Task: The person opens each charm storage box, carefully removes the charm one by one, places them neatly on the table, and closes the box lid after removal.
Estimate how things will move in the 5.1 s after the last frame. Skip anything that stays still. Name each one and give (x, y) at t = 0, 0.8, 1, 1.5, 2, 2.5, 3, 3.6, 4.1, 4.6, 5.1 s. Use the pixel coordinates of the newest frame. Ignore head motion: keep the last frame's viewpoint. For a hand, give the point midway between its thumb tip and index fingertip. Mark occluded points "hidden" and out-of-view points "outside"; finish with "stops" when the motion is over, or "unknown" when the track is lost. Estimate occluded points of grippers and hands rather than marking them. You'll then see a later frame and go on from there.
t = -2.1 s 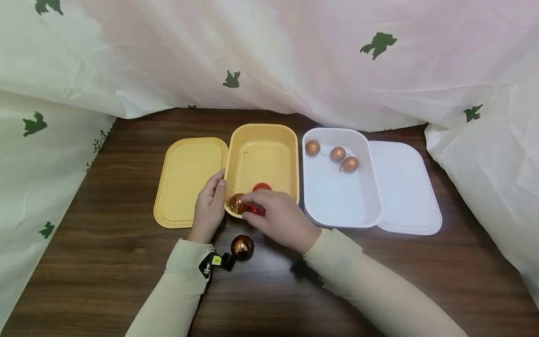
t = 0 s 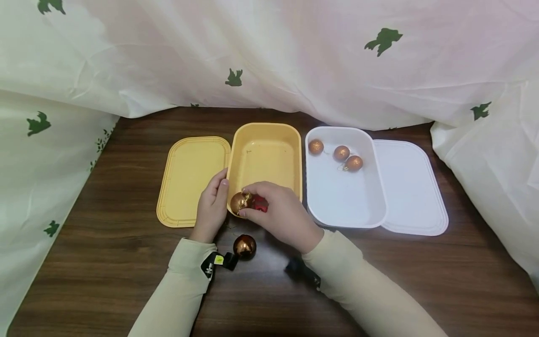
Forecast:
shiny bronze ball ornament: (242, 203) (250, 228) (256, 236) (261, 244) (261, 242) (257, 240) (265, 242) (277, 249) stops
right hand: (243, 204) (253, 234) (258, 242) (264, 249) (264, 247) (259, 242) (261, 240) (263, 238) (268, 222) (268, 202) (267, 196)

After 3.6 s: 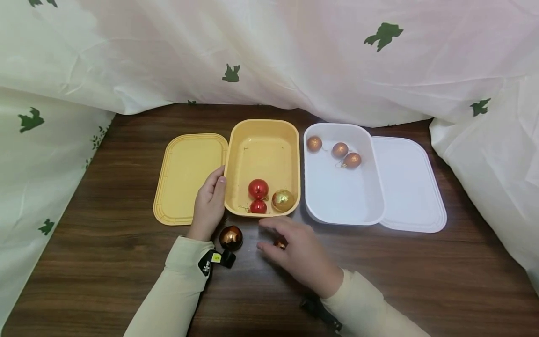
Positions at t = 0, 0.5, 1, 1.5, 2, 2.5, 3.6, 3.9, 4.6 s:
gold ball ornament: (283, 200) (283, 200) (283, 200) (278, 199) hidden hidden hidden hidden (270, 197)
right hand: (261, 237) (266, 220) (266, 200) (265, 193) (267, 198) (264, 194) (268, 199) stops

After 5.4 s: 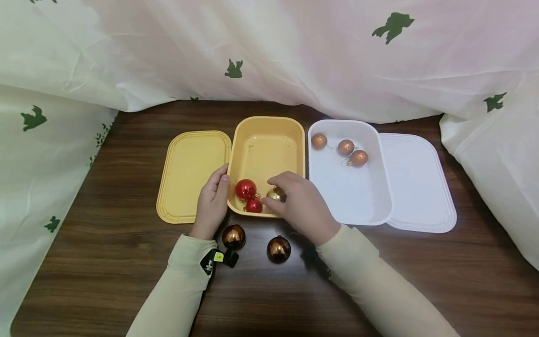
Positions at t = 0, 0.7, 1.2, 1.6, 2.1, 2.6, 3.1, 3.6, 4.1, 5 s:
gold ball ornament: (276, 198) (282, 209) (284, 221) (282, 225) (279, 227) (267, 228) (264, 229) (262, 230) (258, 237) (260, 240)
right hand: (268, 193) (274, 206) (275, 222) (275, 229) (273, 230) (261, 233) (257, 232) (254, 234) (251, 240) (253, 242)

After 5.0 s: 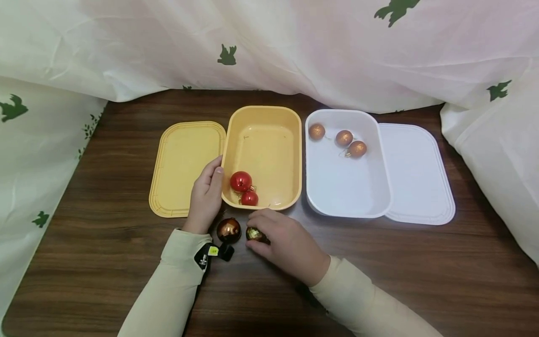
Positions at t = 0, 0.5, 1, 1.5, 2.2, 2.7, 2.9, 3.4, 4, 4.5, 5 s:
right hand: (248, 238) (248, 239) (247, 240) (249, 242) (247, 240) (251, 231) (256, 221) (250, 205) (244, 196) (239, 189) (240, 187)

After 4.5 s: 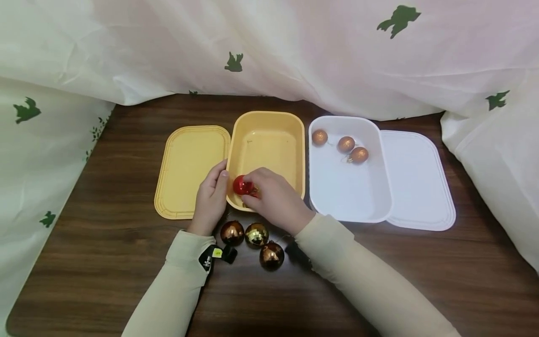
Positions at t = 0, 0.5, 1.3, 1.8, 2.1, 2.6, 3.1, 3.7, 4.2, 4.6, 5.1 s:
large red ball ornament: (243, 185) (241, 190) (241, 192) (244, 187) (244, 184) (249, 188) (264, 207) (273, 224) (278, 230) stops
right hand: (244, 191) (244, 190) (244, 191) (245, 187) (246, 183) (253, 190) (268, 211) (278, 229) (282, 235) (282, 233) (284, 231)

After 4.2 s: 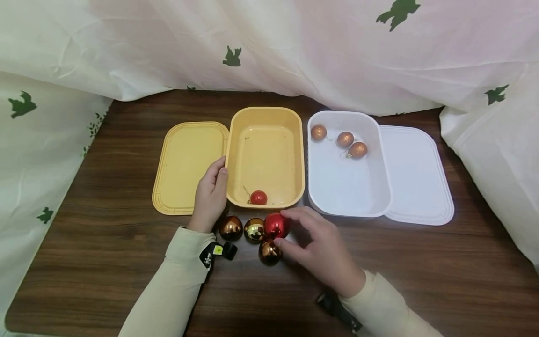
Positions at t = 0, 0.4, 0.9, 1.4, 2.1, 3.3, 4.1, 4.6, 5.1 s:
right hand: (281, 230) (281, 229) (283, 226) (283, 227) (281, 232) (262, 195) (255, 193) (256, 195) (254, 189)

